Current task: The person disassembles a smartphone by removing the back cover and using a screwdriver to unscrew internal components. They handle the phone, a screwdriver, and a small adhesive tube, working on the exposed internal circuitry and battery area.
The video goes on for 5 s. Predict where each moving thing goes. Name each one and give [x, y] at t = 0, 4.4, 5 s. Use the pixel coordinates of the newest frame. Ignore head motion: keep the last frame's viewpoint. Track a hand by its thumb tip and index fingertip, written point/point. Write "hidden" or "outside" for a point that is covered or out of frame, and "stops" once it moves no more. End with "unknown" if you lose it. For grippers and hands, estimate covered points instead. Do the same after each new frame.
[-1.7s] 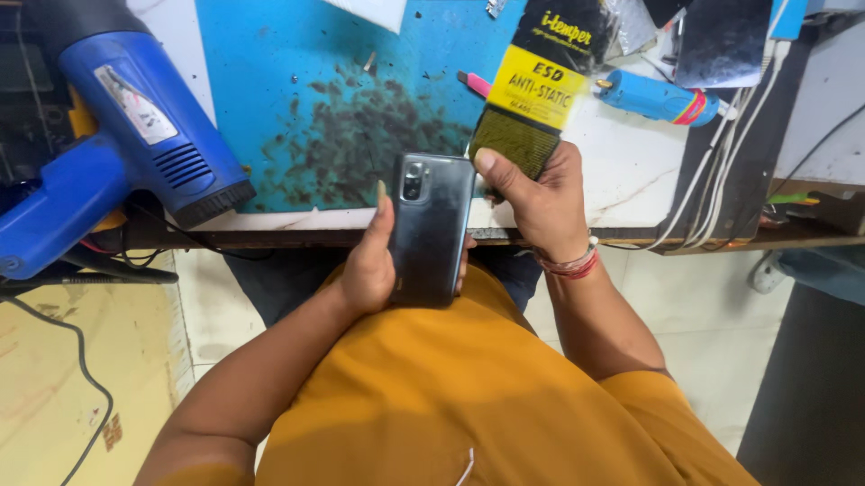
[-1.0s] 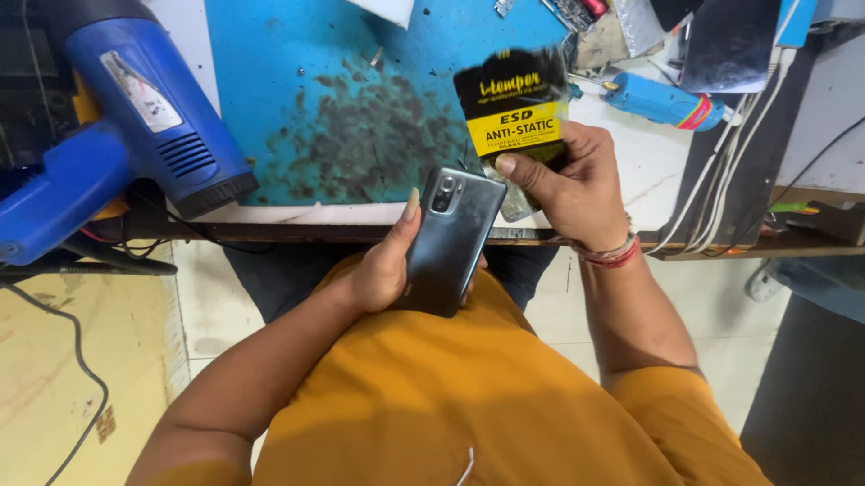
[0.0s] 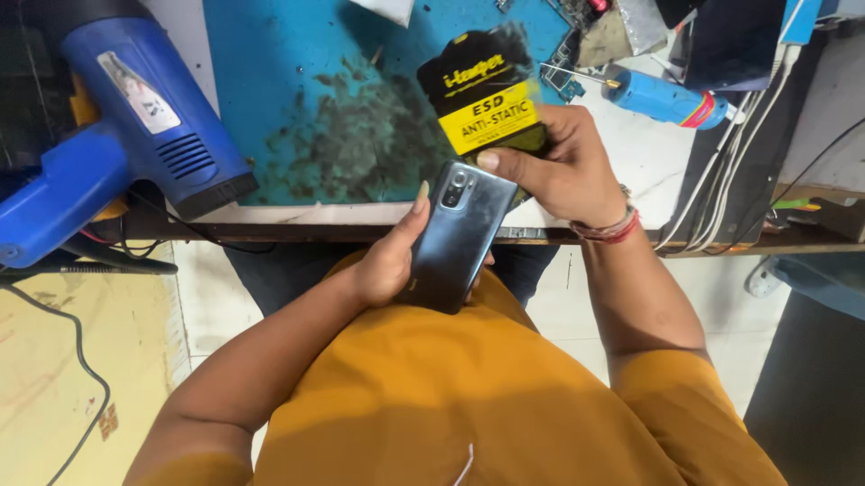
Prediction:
black smartphone: [457, 238] [435, 223] [431, 215]
dark phone back cover: [457, 240] [435, 226] [431, 218]
yellow and black screen protector packet: [489, 117] [425, 105] [425, 105]
left hand: [416, 193]/[484, 239] [376, 186]/[467, 199] [383, 207]/[449, 190]
right hand: [488, 167]/[477, 135] [579, 58]/[602, 5] [448, 221]/[482, 164]

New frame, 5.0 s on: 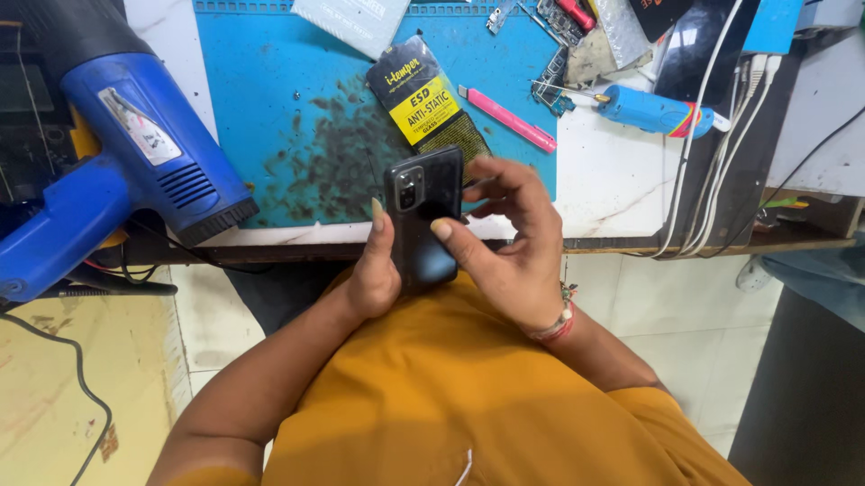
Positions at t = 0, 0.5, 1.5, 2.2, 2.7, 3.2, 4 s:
black smartphone: [426, 220] [450, 232] [395, 181] [424, 161] [453, 142] [503, 137] [417, 153]
dark phone back cover: [426, 223] [448, 245] [327, 229] [386, 192] [387, 171] [250, 158] [384, 26]
left hand: [378, 213]/[443, 195] [398, 220]/[457, 214] [331, 164]/[431, 164] [310, 203]/[380, 130] [399, 177]/[404, 156] [262, 159]/[256, 138] [350, 23]/outside
right hand: [442, 225]/[474, 169] [454, 223]/[464, 221] [373, 334]/[370, 266] [431, 202]/[464, 173] [486, 165]/[475, 141] [526, 154]/[535, 125] [502, 68]/[520, 40]

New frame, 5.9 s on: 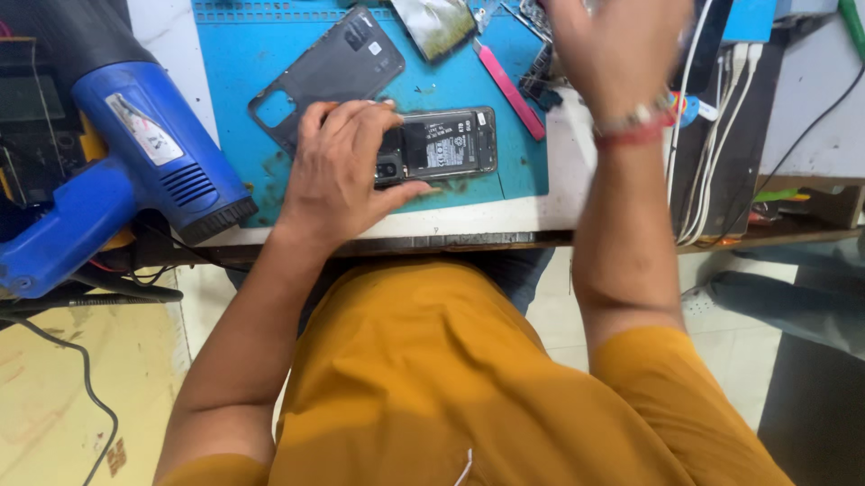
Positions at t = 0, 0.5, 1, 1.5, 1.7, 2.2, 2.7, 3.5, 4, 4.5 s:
small dirty rag: hidden [581, 70] [385, 129] [363, 122] [457, 104] [481, 176] [475, 144] [397, 175] [402, 170] [385, 115]
left hand: [428, 194]/[394, 122] [409, 206]/[345, 97] [408, 196]/[339, 99] [400, 191]/[318, 81] [404, 189]/[332, 83] [405, 195]/[345, 91] [403, 193]/[349, 96] [373, 153]/[340, 85] [368, 147]/[353, 89] [333, 147]/[325, 87]
right hand: [576, 12]/[588, 15] [593, 58]/[611, 59] [413, 110]/[416, 101] [369, 122]/[380, 126] [458, 99]/[469, 108] [480, 173]/[489, 174] [489, 141]/[491, 145] [405, 187]/[407, 175] [418, 191]/[422, 178] [390, 122]/[398, 117]

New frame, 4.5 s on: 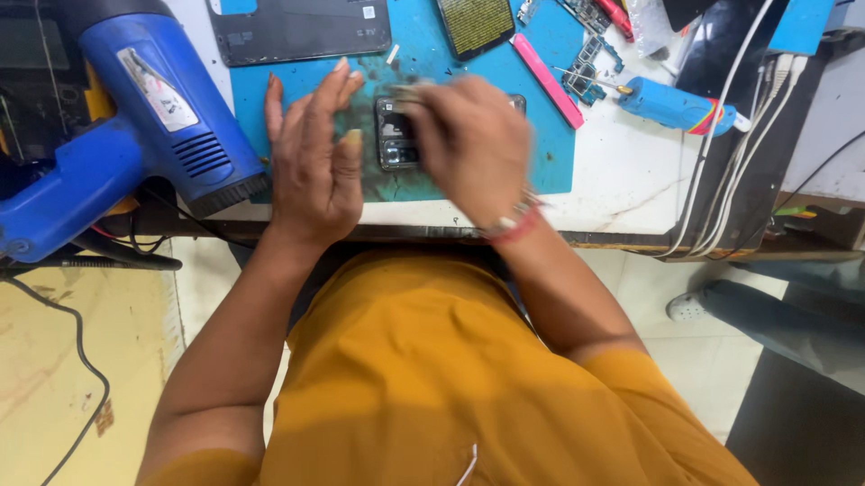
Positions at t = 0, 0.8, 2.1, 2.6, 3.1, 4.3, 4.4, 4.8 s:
small dirty rag: [409, 99] [367, 95] [514, 71] [623, 137] [626, 161] stops
red precision screwdriver: [615, 16] [615, 16] [615, 16] [615, 16] hidden [470, 176] [398, 188] [453, 102]
left hand: [353, 130]/[347, 64] [343, 138]/[328, 67] [422, 174]/[392, 87] [421, 179]/[393, 91] [414, 178]/[390, 91] [438, 170]/[438, 156] [378, 185]/[370, 166] [373, 205]/[350, 174]
right hand: [411, 106]/[420, 101] [367, 97]/[384, 98] [513, 92]/[520, 95] [634, 145]/[641, 152] unknown

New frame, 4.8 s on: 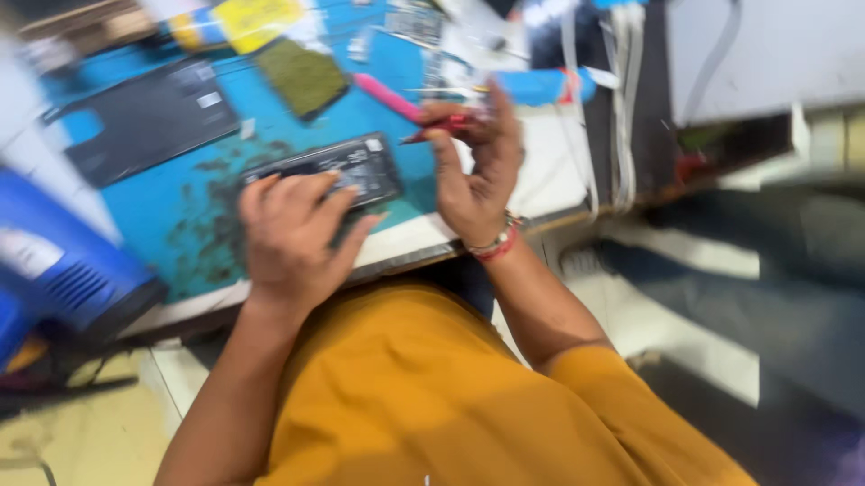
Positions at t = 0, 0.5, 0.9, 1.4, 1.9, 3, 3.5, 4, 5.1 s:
red precision screwdriver: [447, 127] [554, 130] [532, 123] [528, 121] [535, 109] [545, 99] [536, 106] [576, 124] [502, 139]
left hand: [371, 220]/[350, 190] [465, 208]/[469, 173] [469, 198]/[465, 177] [469, 199]/[465, 178] [470, 195]/[466, 171] [471, 191]/[467, 168] [471, 190]/[467, 166] [469, 189]/[466, 159] [465, 188]/[452, 188]
right hand: [438, 138]/[470, 100] [542, 138]/[600, 112] [532, 123]/[549, 105] [525, 120]/[539, 91] [552, 109]/[560, 73] [548, 106]/[574, 67] [543, 108]/[579, 70] [579, 130]/[628, 101] [508, 141]/[517, 126]

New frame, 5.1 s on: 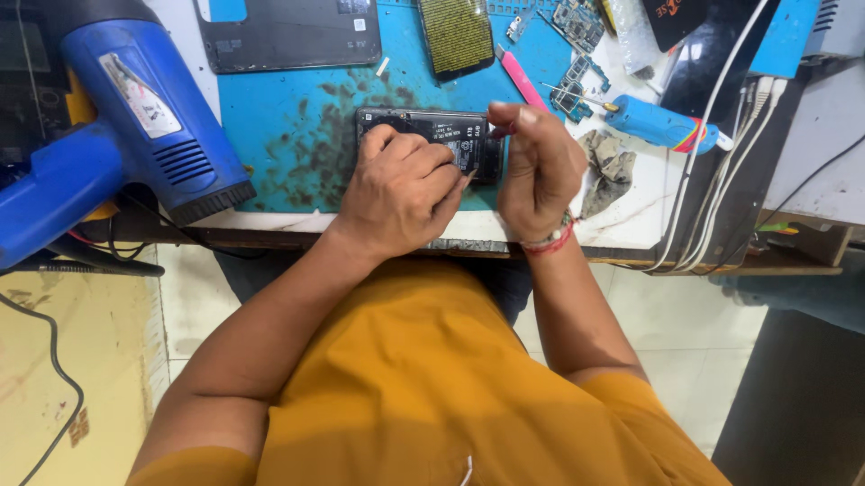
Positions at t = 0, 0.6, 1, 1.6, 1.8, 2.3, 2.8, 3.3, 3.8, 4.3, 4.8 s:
red precision screwdriver: [503, 131] [508, 129] [520, 116] [534, 106] [565, 125] [558, 143] [540, 161] [527, 157] [525, 152] [531, 148] [548, 150]
left hand: [463, 181]/[450, 181] [430, 136]/[425, 132] [416, 115]/[411, 84] [468, 164]/[461, 152] [472, 170]/[467, 147] [469, 175]/[454, 173] [470, 176]/[453, 173] [462, 158]/[443, 155] [447, 141]/[442, 115] [472, 177]/[468, 157] [481, 184]/[479, 162]
right hand: [509, 133]/[519, 117] [522, 124]/[533, 97] [536, 121]/[537, 92] [545, 120]/[573, 84] [576, 130]/[621, 97] [573, 149]/[618, 121] [523, 159]/[554, 150] [534, 165]/[549, 146] [544, 159]/[553, 135] [546, 154]/[551, 126] [572, 158]/[618, 123]

